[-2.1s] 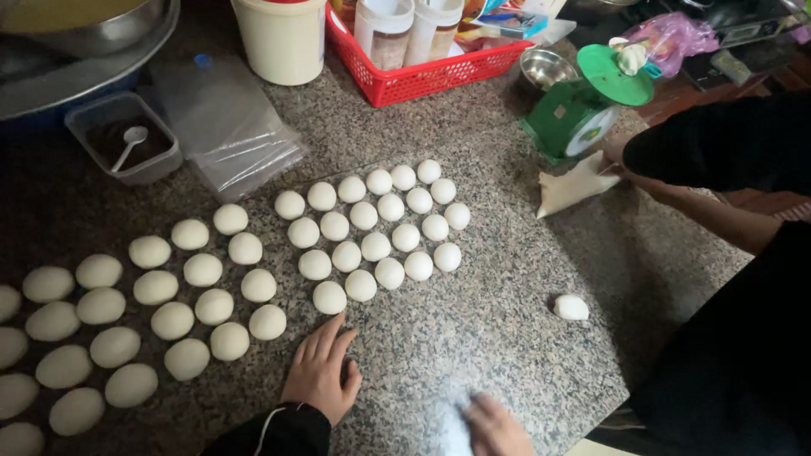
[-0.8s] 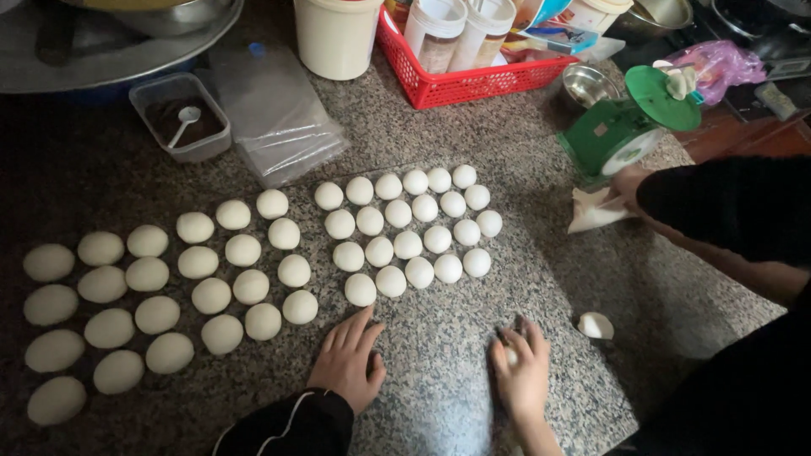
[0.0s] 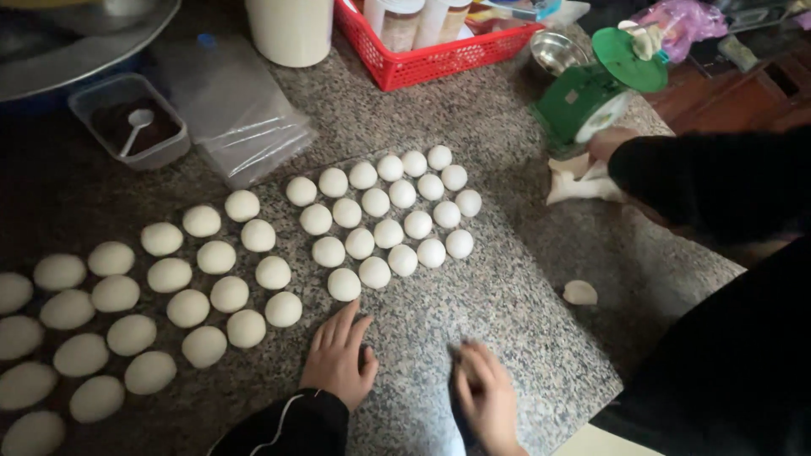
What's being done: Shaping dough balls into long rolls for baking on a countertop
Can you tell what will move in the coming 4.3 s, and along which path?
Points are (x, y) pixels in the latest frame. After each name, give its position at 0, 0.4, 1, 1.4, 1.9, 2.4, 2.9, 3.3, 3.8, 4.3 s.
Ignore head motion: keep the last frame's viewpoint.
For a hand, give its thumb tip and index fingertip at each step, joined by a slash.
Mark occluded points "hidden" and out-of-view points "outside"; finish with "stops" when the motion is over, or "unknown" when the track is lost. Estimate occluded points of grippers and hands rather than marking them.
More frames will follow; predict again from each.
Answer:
white dough ball: hidden hidden hidden hidden (454, 341) (540, 211) (488, 235) stops
white dough piece: (580, 293) (580, 293) (580, 293) (580, 293) (580, 293) (580, 293) (572, 289) (533, 380) hidden hidden
right hand: (460, 370)/(460, 351) (477, 315)/(490, 289) (450, 336)/(452, 312) (452, 313)/(461, 291) (433, 335)/(460, 309) (522, 226)/(558, 212) (566, 295)/(575, 273) (512, 377)/(523, 352) (459, 393)/(463, 363) (452, 374)/(450, 346)

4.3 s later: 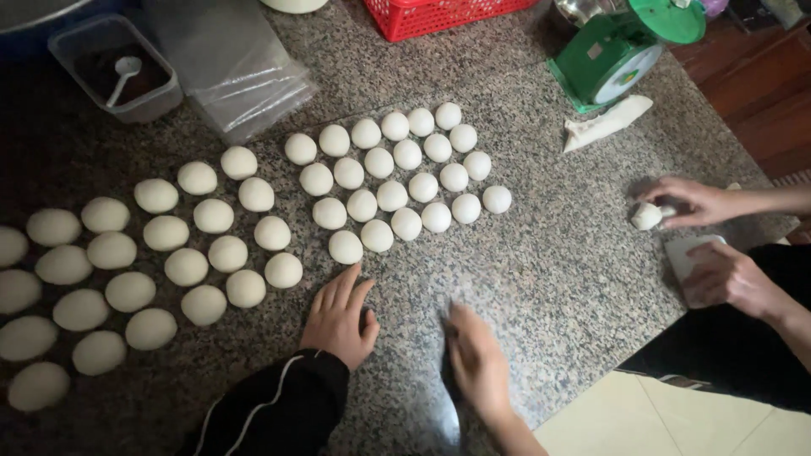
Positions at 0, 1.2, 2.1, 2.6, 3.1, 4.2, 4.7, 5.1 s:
white dough piece: hidden (473, 359) (443, 337) (437, 326) (431, 319) (425, 267) stops
white dough piece: hidden hidden hidden hidden (629, 200) (629, 200) (557, 219) (491, 338)
right hand: (454, 338)/(453, 310) (458, 356)/(460, 332) (436, 344)/(439, 315) (429, 330)/(434, 304) (419, 324)/(433, 290) (410, 293)/(437, 253) (569, 224)/(561, 213) (486, 368)/(501, 324)

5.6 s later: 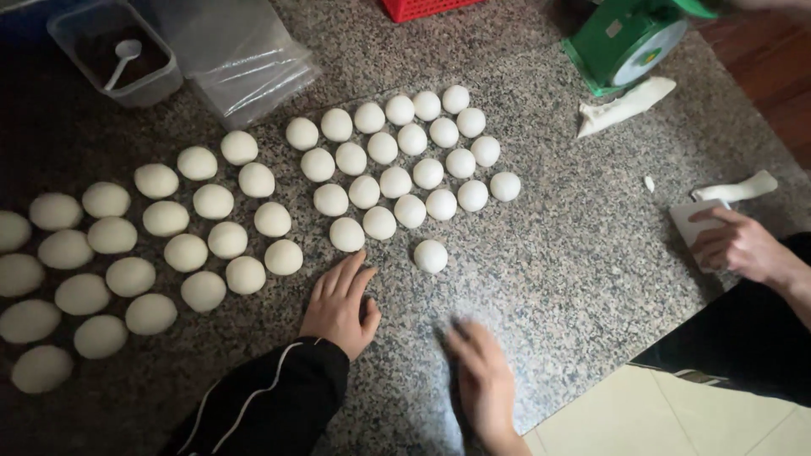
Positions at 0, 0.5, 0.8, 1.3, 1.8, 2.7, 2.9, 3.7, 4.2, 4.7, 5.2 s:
white dough piece: (503, 328) (510, 327) (515, 327) (502, 361) (511, 352) (474, 358) (482, 289) (481, 342) (474, 325) (466, 319) (469, 308)
right hand: (450, 354)/(452, 332) (478, 308)/(478, 285) (496, 322)/(505, 296) (477, 357)/(486, 333) (482, 359)/(486, 350) (447, 370)/(444, 362) (463, 297)/(464, 281) (457, 340)/(472, 320) (449, 317)/(470, 294) (439, 308)/(470, 287) (445, 300)/(479, 273)

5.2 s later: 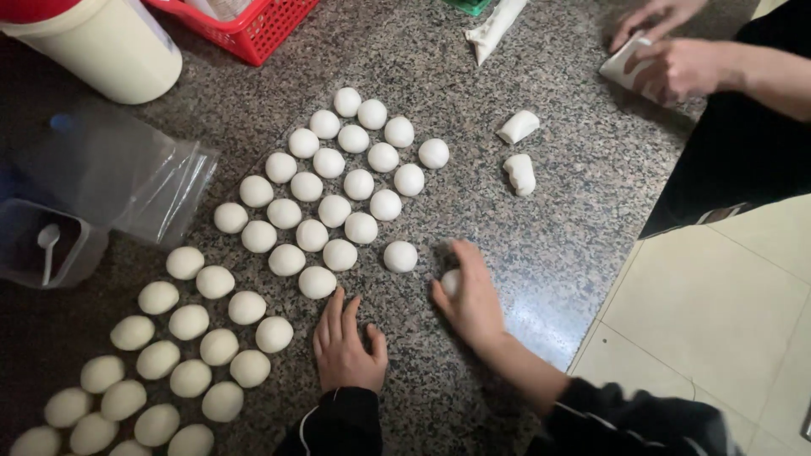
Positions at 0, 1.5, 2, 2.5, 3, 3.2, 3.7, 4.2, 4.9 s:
white dough piece: (452, 282) (434, 277) stops
white dough piece: (520, 174) (525, 257) (528, 292) (531, 328) (515, 320) (538, 279) (535, 279) (520, 268) (506, 306)
right hand: (433, 284)/(448, 244) (514, 303)/(519, 264) (526, 344)/(508, 321) (517, 336)/(509, 312) (502, 339)/(491, 321) (518, 280)/(520, 256) (519, 276)/(517, 249) (504, 266)/(506, 244) (474, 328)/(469, 303)

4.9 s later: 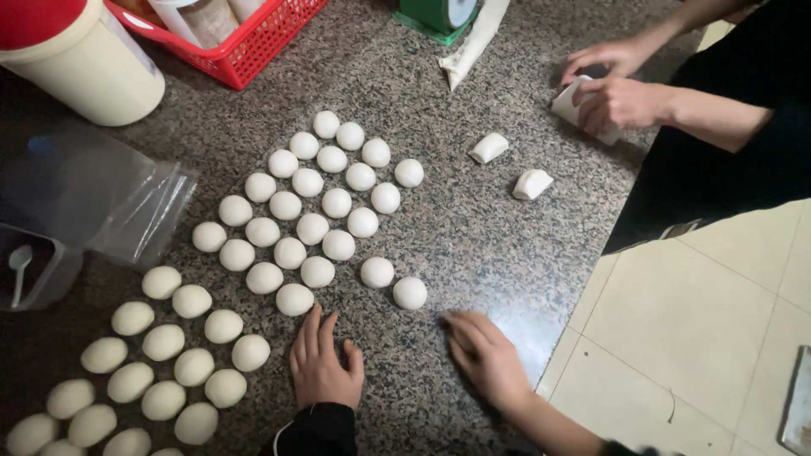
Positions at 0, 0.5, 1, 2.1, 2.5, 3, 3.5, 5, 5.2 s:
white dough piece: (480, 319) (470, 348) (461, 344) (443, 318) stops
white dough piece: (532, 184) (532, 184) (532, 184) (539, 186) (537, 231) (535, 285) (519, 273) hidden (482, 300)
right hand: (450, 341)/(444, 317) (457, 355)/(453, 332) (450, 367)/(462, 321) (539, 195)/(544, 170) (501, 253)/(505, 227) (517, 274)/(527, 239) (501, 270)/(505, 241) (483, 249)/(498, 225) (474, 301)/(469, 280)

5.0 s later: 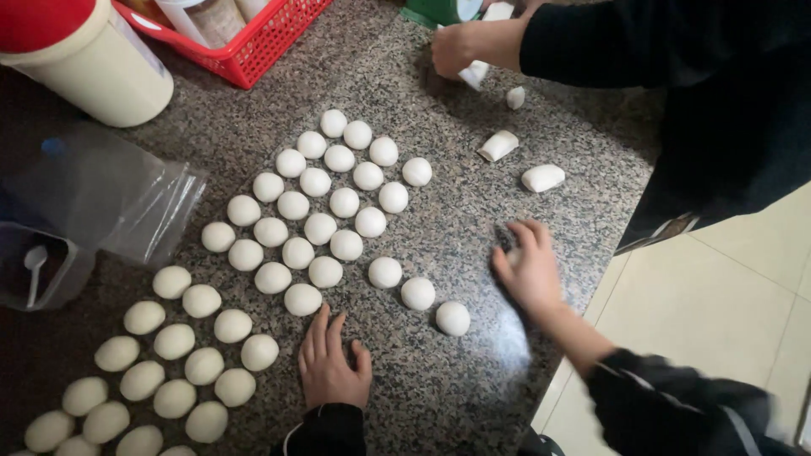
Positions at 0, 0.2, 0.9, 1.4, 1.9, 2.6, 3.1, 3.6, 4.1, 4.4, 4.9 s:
white dough piece: hidden (492, 300) (513, 267) (503, 259) (467, 261) (407, 247) stops
white dough piece: (542, 177) (542, 177) (542, 177) (542, 177) (542, 177) (534, 176) (535, 166) (533, 279) (541, 318) hidden hidden
right hand: (493, 249)/(509, 225) (485, 302)/(479, 281) (495, 265)/(504, 237) (484, 261)/(504, 223) (468, 284)/(474, 243) (545, 194)/(537, 167) (558, 178)/(536, 161) (522, 288)/(533, 255) (528, 319)/(527, 288) (483, 269)/(483, 249) (479, 250)/(479, 239)

